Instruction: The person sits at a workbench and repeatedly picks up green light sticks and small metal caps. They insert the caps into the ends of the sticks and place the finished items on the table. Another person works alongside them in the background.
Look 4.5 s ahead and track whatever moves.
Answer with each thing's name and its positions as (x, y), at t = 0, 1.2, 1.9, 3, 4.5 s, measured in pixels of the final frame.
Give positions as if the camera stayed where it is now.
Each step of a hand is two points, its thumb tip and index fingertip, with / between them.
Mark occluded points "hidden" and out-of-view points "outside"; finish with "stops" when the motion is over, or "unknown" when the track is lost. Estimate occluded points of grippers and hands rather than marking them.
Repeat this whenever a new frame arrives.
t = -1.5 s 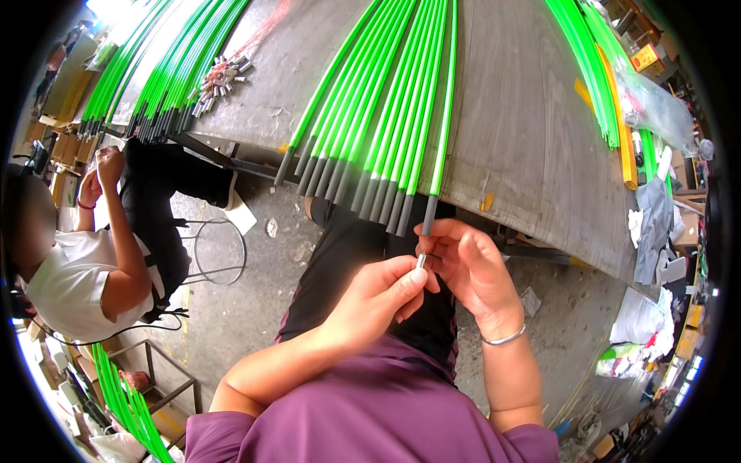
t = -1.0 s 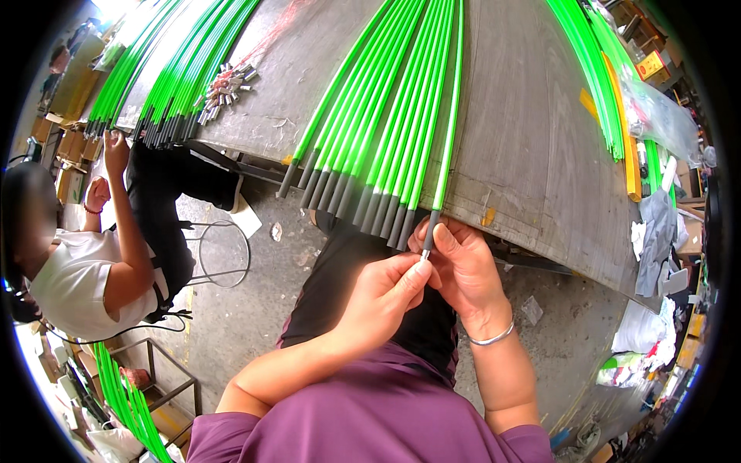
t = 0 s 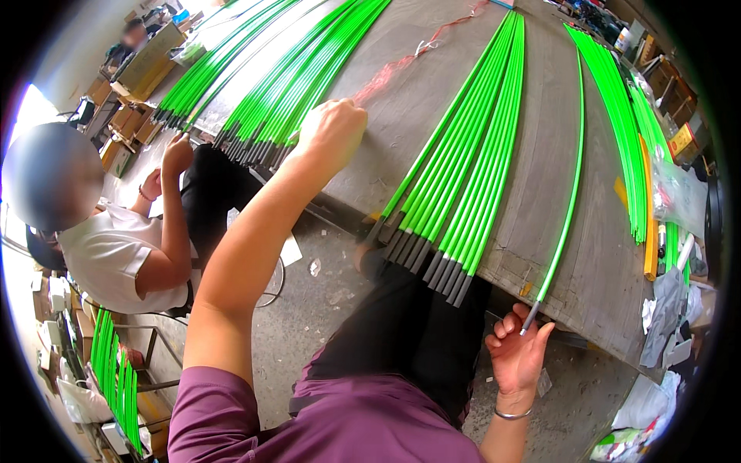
green light stick with dark grey end: (578, 179) (562, 217) stops
small metal cap with thin red wire: hidden (222, 407) (335, 397) (421, 391) (425, 368)
left hand: (344, 127)/(349, 123) (231, 407)/(235, 410) (311, 402)/(316, 392) (412, 389)/(412, 404) (421, 379)/(422, 399)
right hand: (556, 323)/(518, 308) (317, 246)/(305, 240) (419, 398)/(406, 407) (452, 337)/(436, 341) (440, 350)/(432, 346)

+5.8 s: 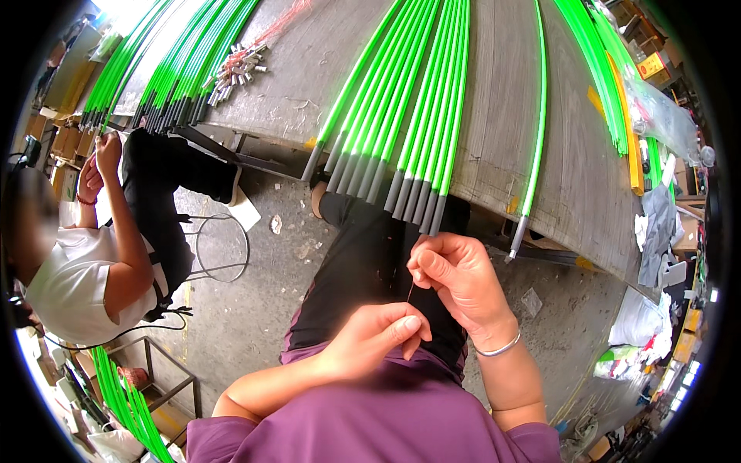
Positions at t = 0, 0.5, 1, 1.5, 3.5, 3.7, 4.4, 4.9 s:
green light stick with dark grey end: (460, 110) (460, 110) (460, 110) (460, 110) (469, 130) (476, 129) (483, 129) (482, 131)
small metal cap with thin red wire: (409, 299) (406, 305) (408, 305) (408, 310) (422, 327) (421, 328) (436, 310) (431, 316)
left hand: (417, 319)/(424, 340) (418, 320)/(426, 340) (418, 321)/(425, 340) (419, 320)/(426, 342) (417, 345)/(424, 358) (419, 347)/(423, 361) (442, 323)/(448, 343) (438, 321)/(445, 335)
right hand: (414, 270)/(409, 276) (406, 289)/(410, 301) (412, 285)/(409, 297) (410, 285)/(403, 291) (450, 302)/(426, 290) (434, 307)/(426, 309) (454, 277)/(443, 276) (437, 298)/(433, 298)

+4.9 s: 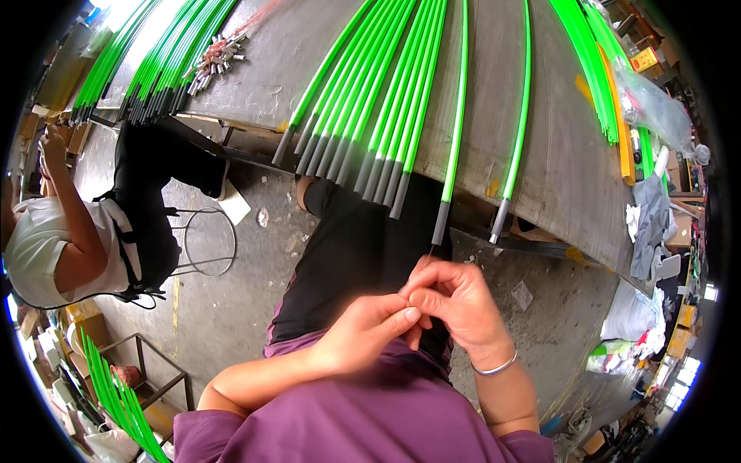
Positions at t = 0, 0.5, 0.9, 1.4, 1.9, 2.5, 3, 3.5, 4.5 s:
green light stick with dark grey end: (461, 110) (461, 110) (459, 110) (460, 112) (459, 107) (461, 106) (459, 107) (459, 103) (531, 62)
small metal cap with thin red wire: (410, 303) (406, 304) (414, 291) (408, 301) (410, 286) (411, 303) (422, 279) (429, 248) (490, 239)
left hand: (417, 309)/(426, 325) (412, 310)/(423, 324) (413, 314)/(425, 326) (412, 315)/(422, 326) (415, 305)/(428, 318) (423, 305)/(431, 323) (429, 288)/(433, 310) (430, 255)/(431, 285) (261, 118)/(265, 105)
right hand: (415, 284)/(411, 285) (412, 283)/(409, 285) (424, 258)/(419, 266) (416, 278)/(409, 278) (421, 262)/(417, 267) (426, 258)/(419, 264) (444, 254)/(426, 250) (454, 218)/(425, 226) (515, 220)/(488, 208)

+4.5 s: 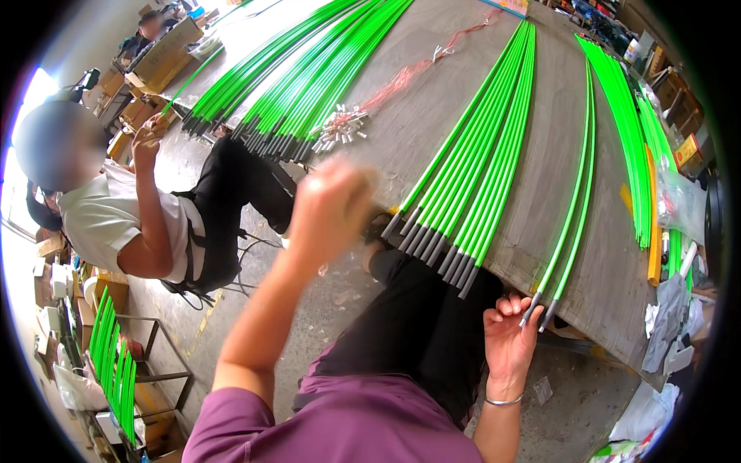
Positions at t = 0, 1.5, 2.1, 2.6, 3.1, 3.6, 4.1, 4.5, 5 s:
green light stick with dark grey end: (578, 183) (561, 220) stops
small metal cap with thin red wire: hidden (215, 383) (195, 429) (408, 418) (438, 377) (430, 363) (430, 353) (430, 345) (435, 343)
left hand: (374, 199)/(380, 190) (224, 385)/(226, 387) (209, 431)/(207, 430) (396, 415)/(418, 397) (437, 369)/(434, 391) (427, 378)/(428, 397) (425, 376)/(423, 395) (430, 362)/(433, 381) (435, 361)/(438, 379)
right hand: (545, 311)/(525, 300) (346, 267)/(332, 259) (308, 296)/(299, 315) (435, 423)/(422, 431) (449, 390)/(448, 370) (447, 327)/(437, 337) (450, 316)/(440, 315) (438, 326)/(433, 326) (445, 324)/(437, 326)

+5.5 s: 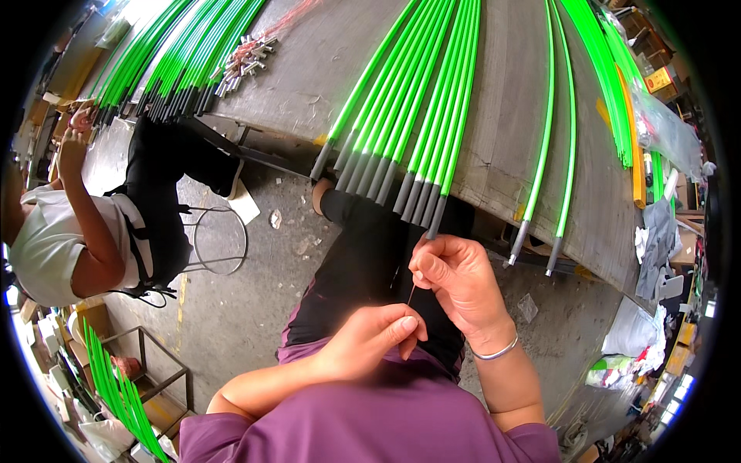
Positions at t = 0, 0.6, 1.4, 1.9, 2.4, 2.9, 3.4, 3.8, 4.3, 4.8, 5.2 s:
small metal cap with thin red wire: (410, 297) (409, 306) (410, 312) (411, 310) (407, 304) (408, 307) (407, 304) (404, 307) (405, 300) (397, 325) (395, 323)
left hand: (414, 320)/(420, 340) (412, 323)/(419, 342) (412, 327)/(420, 341) (414, 323)/(423, 341) (412, 322)/(421, 341) (411, 322)/(421, 340) (411, 323)/(420, 338) (411, 322)/(420, 336) (410, 320)/(417, 334) (403, 331)/(409, 353) (393, 357)/(396, 374)
right hand: (412, 276)/(411, 280) (408, 290)/(406, 295) (406, 292)/(406, 298) (410, 290)/(404, 293) (408, 297)/(408, 301) (408, 294)/(403, 297) (409, 283)/(405, 284) (410, 293)/(404, 292) (413, 274)/(406, 276) (396, 315)/(391, 316) (429, 254)/(416, 267)

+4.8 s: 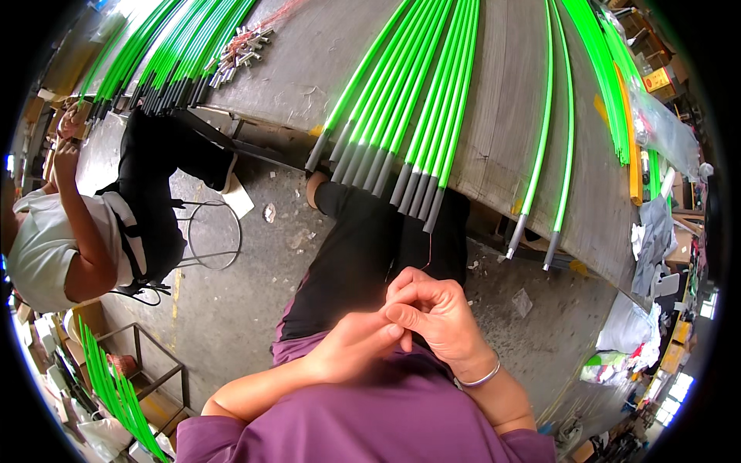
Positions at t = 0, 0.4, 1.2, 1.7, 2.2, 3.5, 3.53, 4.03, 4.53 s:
small metal cap with thin red wire: (394, 318) (392, 317) (382, 321) (393, 315) (392, 316) (399, 307) (400, 307) (405, 282) (410, 283)
left hand: (399, 325)/(406, 347) (389, 351)/(393, 369) (374, 378)/(380, 391) (375, 364)/(383, 375) (376, 353)/(384, 363) (393, 330)/(401, 344) (393, 330)/(402, 343) (405, 301)/(416, 316) (415, 289)/(423, 305)
right hand: (392, 308)/(388, 309) (426, 247)/(413, 260) (427, 246)/(411, 247) (429, 252)/(417, 250) (419, 258)/(407, 262) (424, 273)/(405, 270) (422, 269)/(406, 269) (414, 248)/(406, 251) (416, 257)/(409, 261)

